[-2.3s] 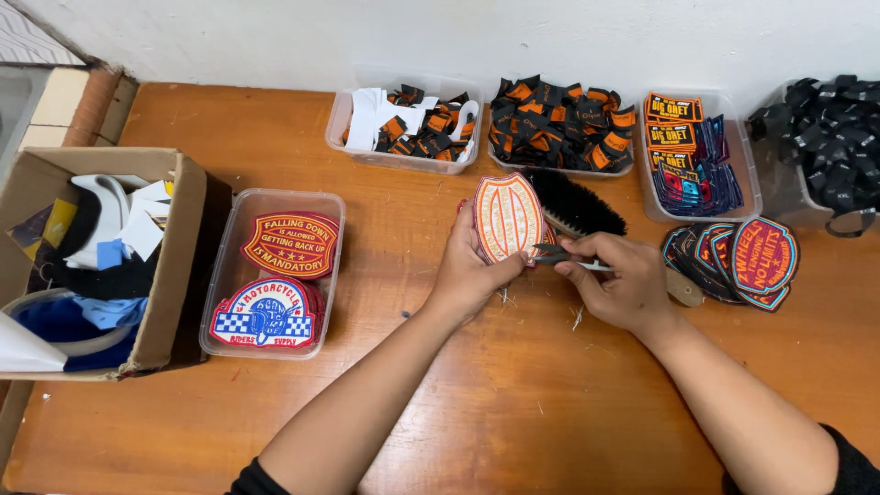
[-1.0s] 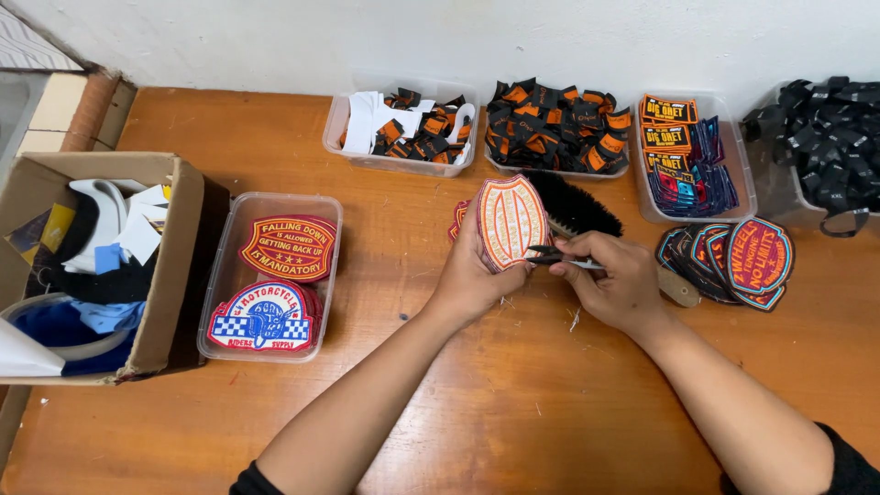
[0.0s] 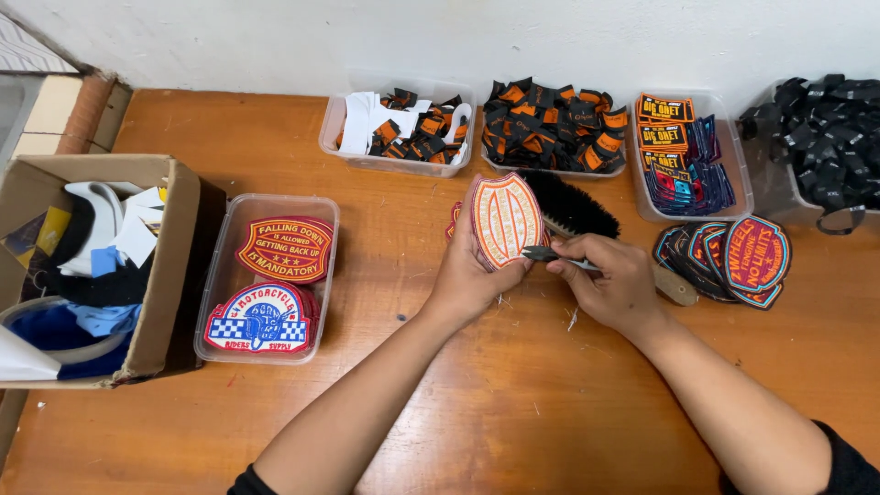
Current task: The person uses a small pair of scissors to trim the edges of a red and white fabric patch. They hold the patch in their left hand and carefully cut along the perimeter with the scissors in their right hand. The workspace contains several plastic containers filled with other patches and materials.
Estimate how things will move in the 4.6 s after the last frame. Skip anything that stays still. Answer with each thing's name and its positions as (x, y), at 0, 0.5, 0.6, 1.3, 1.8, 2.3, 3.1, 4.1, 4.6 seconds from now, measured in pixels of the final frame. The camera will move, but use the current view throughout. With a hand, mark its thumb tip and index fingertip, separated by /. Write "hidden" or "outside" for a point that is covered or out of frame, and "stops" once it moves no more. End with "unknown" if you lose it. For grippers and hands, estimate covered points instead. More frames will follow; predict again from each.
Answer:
red and white shield-shaped patch: (507, 221) (510, 223) (510, 223) (524, 227) (515, 226) (516, 224) (528, 237) (535, 270) (531, 279)
small black thread scissors: (561, 257) (564, 258) (566, 255) (607, 244) (589, 261) (579, 274) (595, 255) (601, 263) (598, 264)
left hand: (529, 264)/(478, 181) (529, 267)/(475, 180) (528, 269)/(474, 181) (521, 257)/(499, 191) (512, 251)/(487, 190) (515, 251)/(484, 190) (513, 253)/(503, 197) (527, 273)/(539, 259) (546, 277)/(547, 259)
right hand: (552, 257)/(558, 257) (552, 255)/(558, 257) (554, 251)/(560, 253) (587, 226)/(581, 228) (559, 247)/(555, 247) (541, 268)/(546, 271) (537, 276)/(564, 260) (548, 273)/(571, 238) (564, 248)/(558, 252)

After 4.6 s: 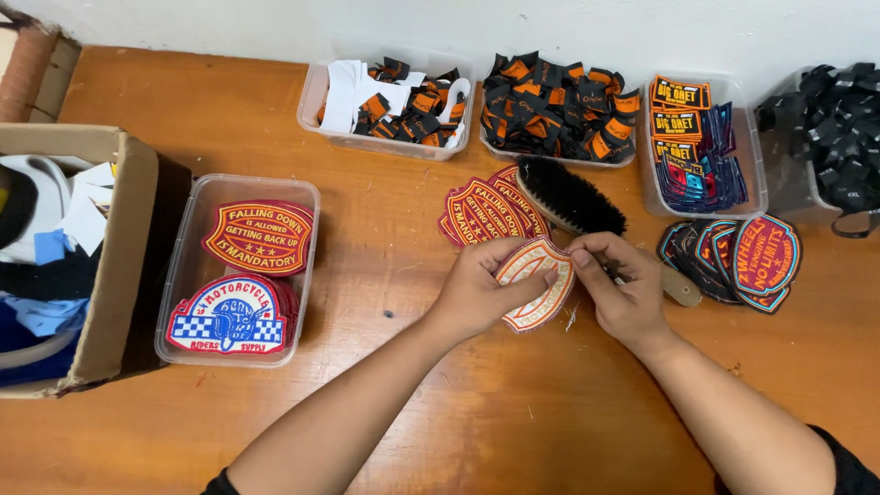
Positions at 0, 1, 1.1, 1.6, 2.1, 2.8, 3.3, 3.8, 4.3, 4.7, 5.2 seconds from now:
red and white shield-shaped patch: (533, 283) (524, 270) (521, 268) (521, 265) (530, 268) (531, 269) (527, 269) stops
small black thread scissors: (606, 269) (599, 250) (593, 251) (580, 250) stops
left hand: (550, 283)/(552, 263) (539, 266)/(540, 226) (536, 263)/(534, 223) (536, 259)/(533, 222) (547, 261)/(548, 231) (547, 264)/(546, 229) (539, 267)/(542, 239) (535, 265)/(536, 231) (535, 267)/(537, 231) stops
right hand: (570, 250)/(563, 255) (572, 249)/(586, 210) (565, 250)/(577, 225) (563, 244)/(570, 236) (565, 245)/(570, 237) (566, 244)/(569, 240) (562, 251)/(568, 244) (559, 247)/(568, 238) (559, 250)/(567, 240) stops

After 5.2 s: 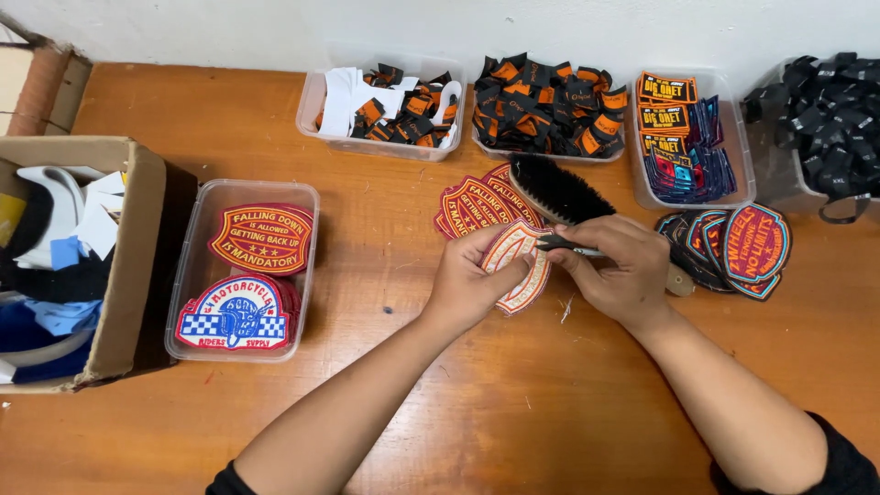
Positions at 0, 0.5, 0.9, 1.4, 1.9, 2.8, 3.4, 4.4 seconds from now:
left hand: (529, 262)/(532, 232) (530, 259)/(531, 227) (532, 263)/(533, 231) (530, 253)/(535, 231) (530, 256)/(540, 238) (511, 247)/(532, 226) (509, 247)/(529, 229) (516, 246)/(529, 258)

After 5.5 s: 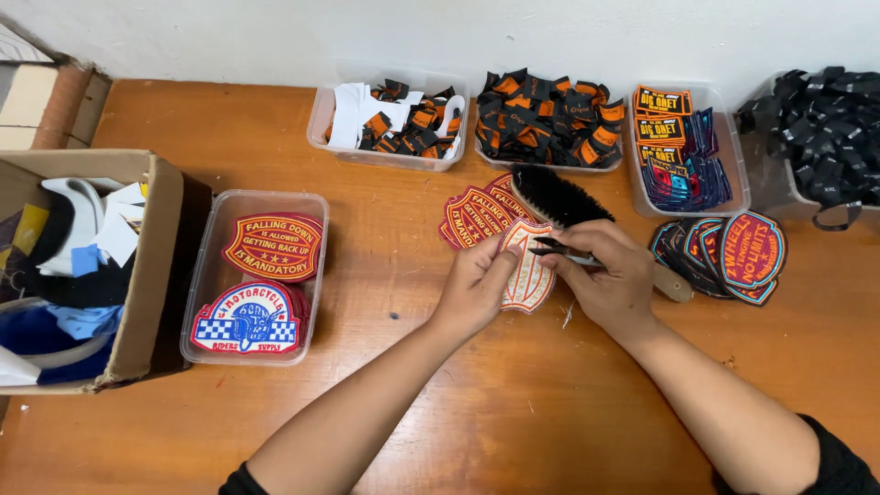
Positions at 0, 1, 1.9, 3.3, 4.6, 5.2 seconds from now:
red and white shield-shaped patch: (527, 265) (526, 261) (527, 279) (527, 276) (523, 235) (529, 232)
small black thread scissors: (567, 252) (563, 255) (566, 276) (575, 241) (564, 245) (557, 246)
left hand: (517, 253)/(530, 269) (509, 252)/(527, 236) (520, 260)/(540, 245) (520, 239)/(533, 256) (511, 225)/(526, 233) (511, 220)/(528, 246)
right hand: (547, 250)/(554, 236) (546, 248)/(553, 243) (532, 265)/(535, 254) (554, 230)/(540, 257) (545, 241)/(561, 218) (544, 239)/(553, 219)

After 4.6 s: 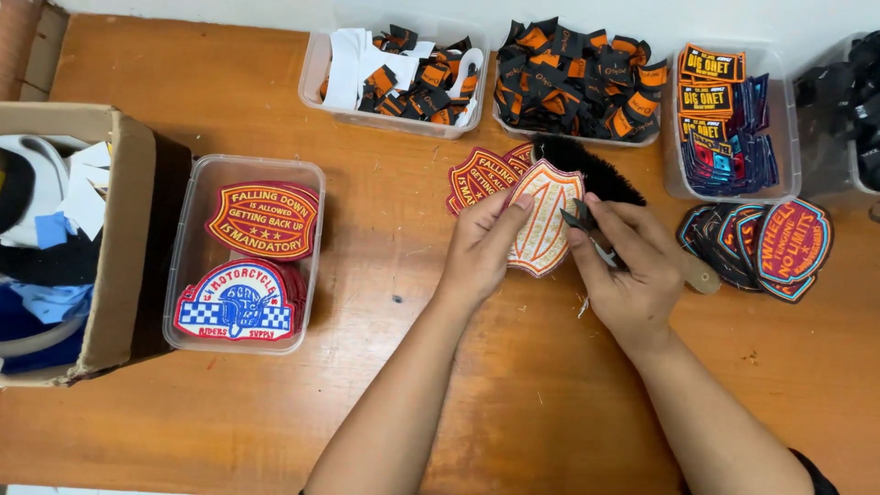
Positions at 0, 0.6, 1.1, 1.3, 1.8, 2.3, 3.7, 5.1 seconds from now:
left hand: (530, 205)/(546, 216) (532, 201)/(548, 230) (531, 203)/(555, 227) (529, 202)/(555, 225) (535, 202)/(553, 234) (531, 201)/(555, 226) (520, 202)/(548, 200) (527, 195)/(554, 215)
right hand: (568, 225)/(588, 200) (566, 223)/(580, 201) (568, 222)/(582, 199) (567, 222)/(582, 200) (573, 222)/(587, 198) (586, 215)/(604, 192) (563, 227)/(571, 213) (564, 223)/(569, 214)

